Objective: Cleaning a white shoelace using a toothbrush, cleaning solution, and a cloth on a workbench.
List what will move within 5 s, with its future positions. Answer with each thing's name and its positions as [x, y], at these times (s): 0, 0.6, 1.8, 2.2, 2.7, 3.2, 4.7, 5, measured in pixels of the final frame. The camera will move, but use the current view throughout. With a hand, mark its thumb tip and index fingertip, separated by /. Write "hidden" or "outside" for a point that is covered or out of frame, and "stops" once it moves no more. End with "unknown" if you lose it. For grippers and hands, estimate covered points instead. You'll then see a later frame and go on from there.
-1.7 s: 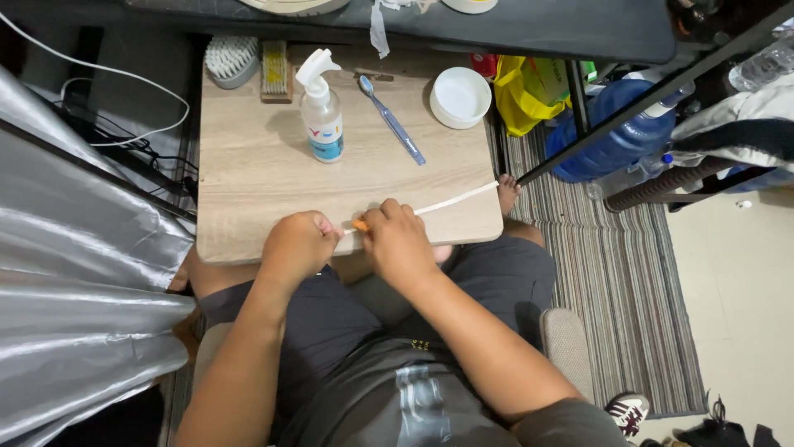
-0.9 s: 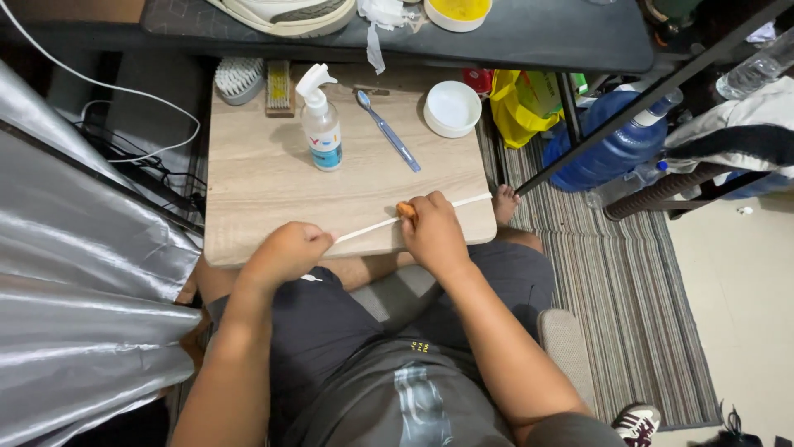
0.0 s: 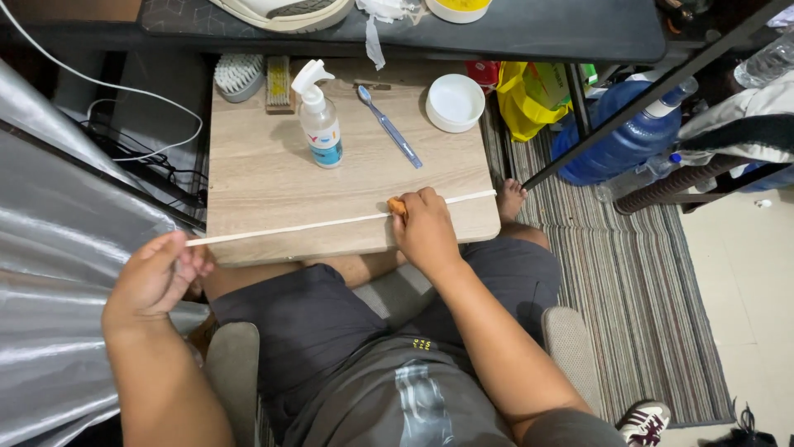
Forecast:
orange cloth: [398, 206] [396, 207] [397, 203] [396, 201] [456, 179] [378, 212] [390, 208] [432, 200]
left hand: [183, 232]/[189, 261] [180, 228]/[179, 246] [380, 222]/[368, 225] [373, 217]/[364, 227] [367, 221]/[363, 230] stops
right hand: [400, 216]/[401, 206] [398, 217]/[400, 205] [398, 217]/[402, 200] [398, 216]/[404, 203] [455, 189]/[465, 185] [381, 226]/[385, 210] [391, 224]/[394, 207] [429, 211]/[431, 200]

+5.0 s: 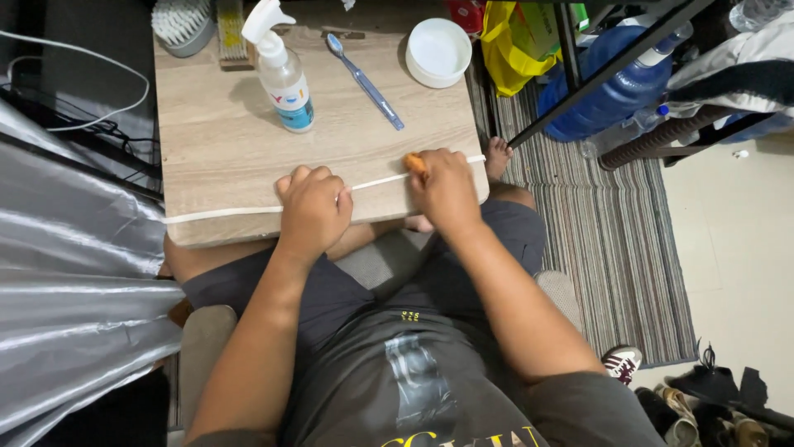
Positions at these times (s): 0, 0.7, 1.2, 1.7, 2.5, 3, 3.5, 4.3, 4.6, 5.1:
orange cloth: [416, 164] [515, 185] [483, 207] [429, 181] [360, 187] [455, 160] [353, 196] [437, 171] [429, 176] [395, 187]
right hand: [413, 176]/[415, 164] [533, 153]/[505, 151] [486, 200]/[493, 180] [430, 195]/[433, 168] [359, 197]/[366, 193] [455, 164]/[464, 156] [359, 204]/[360, 195] [433, 172]/[440, 163] [426, 175]/[429, 171] [394, 189]/[397, 182]

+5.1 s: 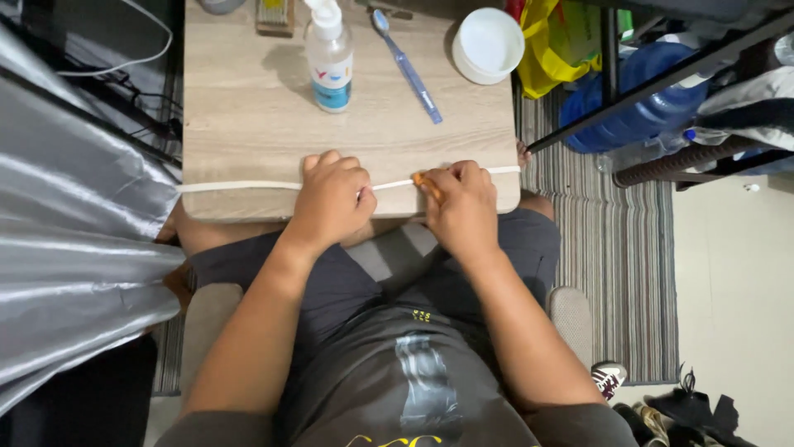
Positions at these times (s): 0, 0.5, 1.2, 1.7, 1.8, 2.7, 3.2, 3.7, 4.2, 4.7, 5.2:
orange cloth: [426, 185] [501, 175] [419, 259] [441, 254] [442, 255] [441, 182] [378, 190] [406, 178] [433, 166] [371, 176] [418, 168]
right hand: [425, 186]/[428, 180] [498, 172]/[498, 168] [417, 227]/[389, 185] [442, 223]/[405, 182] [446, 224]/[408, 181] [441, 191]/[438, 184] [378, 202]/[385, 191] [387, 196]/[387, 189] [433, 176]/[439, 165] [377, 194]/[377, 178] [423, 184]/[421, 172]

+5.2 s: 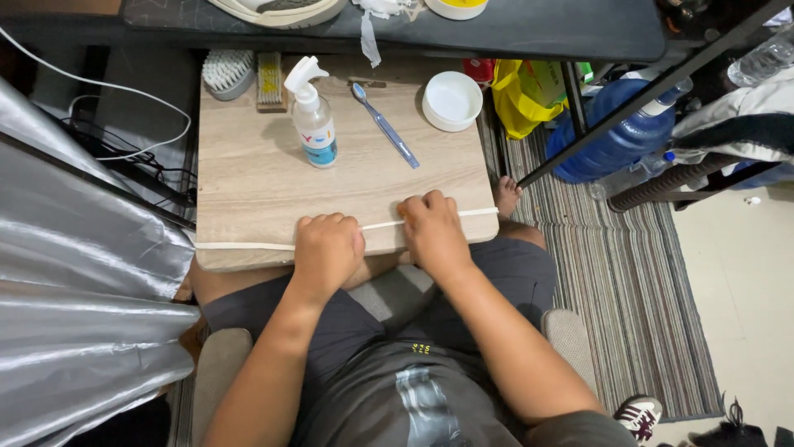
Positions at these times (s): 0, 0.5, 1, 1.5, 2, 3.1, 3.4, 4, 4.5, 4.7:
orange cloth: [402, 209] [444, 203] [366, 227] [406, 222] [435, 203] [466, 238] [476, 237] [468, 242] [381, 221] [383, 220]
left hand: [359, 232]/[350, 241] [359, 232]/[350, 243] [358, 231]/[349, 240] [357, 234]/[349, 241] [353, 232]/[347, 245] [352, 230]/[349, 230] [363, 230]/[355, 228] [365, 231]/[361, 230] stops
right hand: [408, 222]/[405, 212] [444, 207]/[444, 197] [370, 230]/[374, 228] [406, 224]/[411, 220] [435, 204]/[439, 199] [483, 209]/[450, 210] [484, 213]/[460, 210] [473, 220]/[470, 210] [370, 245]/[380, 235] [379, 248]/[386, 236]

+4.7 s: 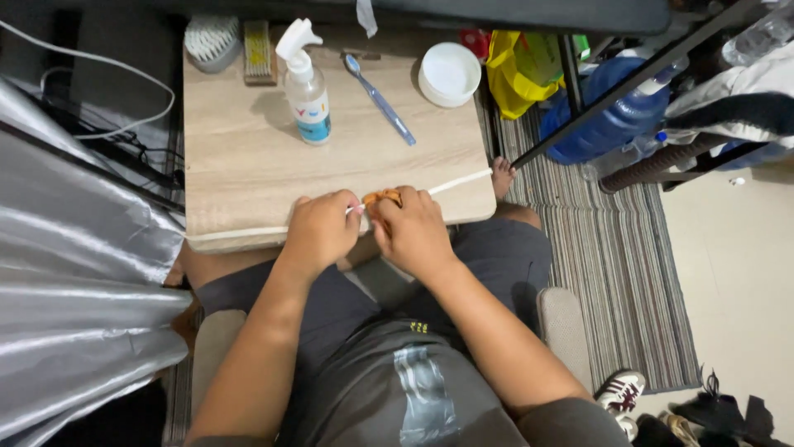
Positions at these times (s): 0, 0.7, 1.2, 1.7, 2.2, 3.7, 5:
orange cloth: [380, 197] [409, 189] [395, 185] [388, 188] [456, 170] [455, 172] [484, 186]
left hand: [360, 212]/[356, 211] [357, 213]/[350, 218] [358, 215]/[352, 219] [357, 211]/[348, 218] [347, 215]/[338, 219] [331, 216]/[326, 228] [177, 233]/[182, 240]
right hand: [376, 226]/[383, 214] [409, 203]/[414, 195] [393, 200]/[387, 192] [381, 202]/[384, 195] [448, 180]/[451, 172] [449, 180]/[453, 175] [478, 196]/[476, 182]

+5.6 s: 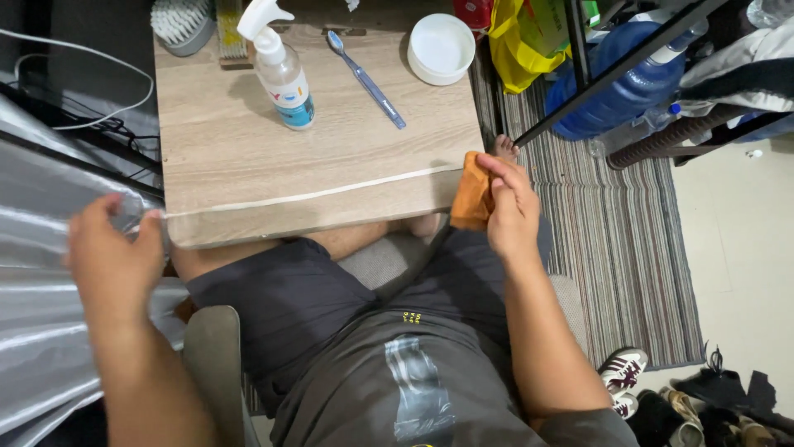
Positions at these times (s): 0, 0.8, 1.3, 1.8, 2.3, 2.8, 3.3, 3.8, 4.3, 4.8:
orange cloth: [471, 192] [409, 253] [378, 291] [378, 258] [384, 252] [378, 255] [372, 181] [370, 175] [320, 169] [291, 192]
left hand: [151, 214]/[119, 198] [377, 229]/[396, 214] [357, 235]/[353, 219] [373, 259]/[363, 251] [395, 257]/[383, 233] [381, 241]/[357, 220] [379, 156]/[362, 141] [369, 159]/[347, 132] [328, 149]/[311, 124] [286, 170]/[274, 148]
right hand: [499, 180]/[482, 161] [435, 234]/[420, 202] [365, 282]/[367, 242] [403, 268]/[389, 238] [389, 251]/[399, 237] [389, 257]/[397, 235] [381, 285]/[379, 273] [384, 280]/[383, 269] stops

